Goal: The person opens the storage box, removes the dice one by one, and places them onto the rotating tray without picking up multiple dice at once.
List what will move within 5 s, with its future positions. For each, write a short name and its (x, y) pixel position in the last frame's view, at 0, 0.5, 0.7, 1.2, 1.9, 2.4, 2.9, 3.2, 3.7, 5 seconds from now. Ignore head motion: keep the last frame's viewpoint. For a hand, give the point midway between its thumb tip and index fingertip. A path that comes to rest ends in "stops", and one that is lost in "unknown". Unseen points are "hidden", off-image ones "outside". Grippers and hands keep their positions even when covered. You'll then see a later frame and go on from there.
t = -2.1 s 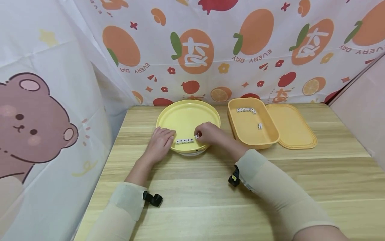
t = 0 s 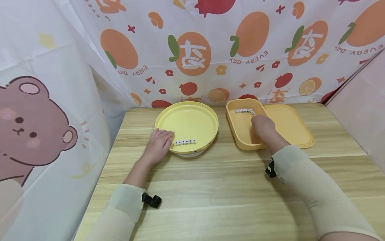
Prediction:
small white die: hidden hidden hidden (212, 124) (197, 141) stops
small white die: (254, 125) (254, 125) (254, 125) (254, 125) (254, 125) (254, 125) (254, 125) hidden hidden (205, 122)
right hand: (248, 127) (239, 129) (228, 125) (197, 125) (186, 142) (189, 143) (188, 133) (219, 110) (245, 124) (195, 123)

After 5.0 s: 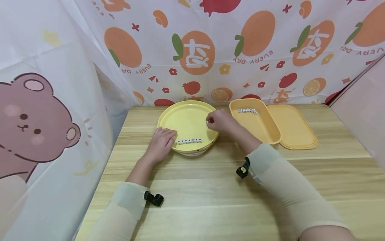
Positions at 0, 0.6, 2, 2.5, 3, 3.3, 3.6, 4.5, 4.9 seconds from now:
small white die: (208, 122) (198, 133) stops
small white die: hidden hidden hidden hidden (243, 114) (245, 113) (241, 101) (193, 132) (194, 132)
right hand: (198, 123) (187, 135) (230, 112) (233, 113) (234, 118) (234, 116) (231, 103) (183, 134) (185, 135)

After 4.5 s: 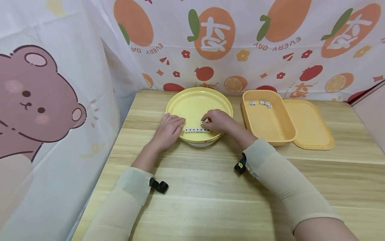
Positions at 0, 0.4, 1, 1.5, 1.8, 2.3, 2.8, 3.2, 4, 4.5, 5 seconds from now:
small white die: (254, 103) (254, 103) (254, 103) (255, 105) (256, 106) (257, 107) (258, 108) (260, 104) (204, 114) (200, 122) (201, 123)
right hand: (191, 124) (193, 126) (208, 103) (247, 98) (243, 106) (246, 109) (246, 108) (248, 106) (193, 116) (189, 124) (190, 125)

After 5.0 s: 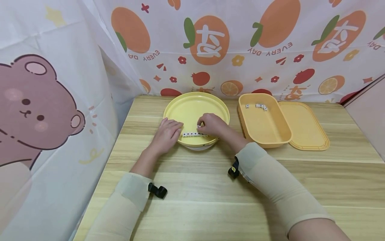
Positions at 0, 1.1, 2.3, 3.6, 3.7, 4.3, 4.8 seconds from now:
small white die: (247, 106) hidden (248, 110) (196, 120) (194, 124) (195, 128) (195, 128)
right hand: (188, 129) (232, 97) (237, 113) (185, 122) (183, 125) (185, 123) (231, 93)

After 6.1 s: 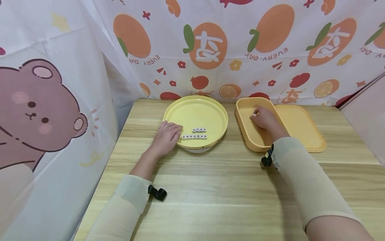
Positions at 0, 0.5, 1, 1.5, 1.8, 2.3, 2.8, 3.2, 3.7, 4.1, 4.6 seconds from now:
small white die: (254, 115) (253, 109) (241, 102) (221, 114) (213, 119) (207, 125) stops
right hand: (243, 116) (242, 109) (230, 102) (209, 114) (202, 121) (198, 126) (196, 126) (194, 124) (208, 105) (247, 102) (247, 115)

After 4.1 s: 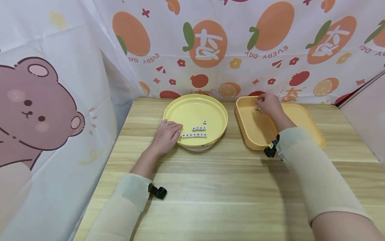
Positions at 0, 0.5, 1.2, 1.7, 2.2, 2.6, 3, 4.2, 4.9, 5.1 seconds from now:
small white die: hidden hidden (257, 111) (222, 105) (201, 119) (202, 122) stops
right hand: (246, 100) (247, 114) (244, 116) (211, 106) (191, 121) (191, 124) (199, 111) (245, 113) (241, 116) (241, 118)

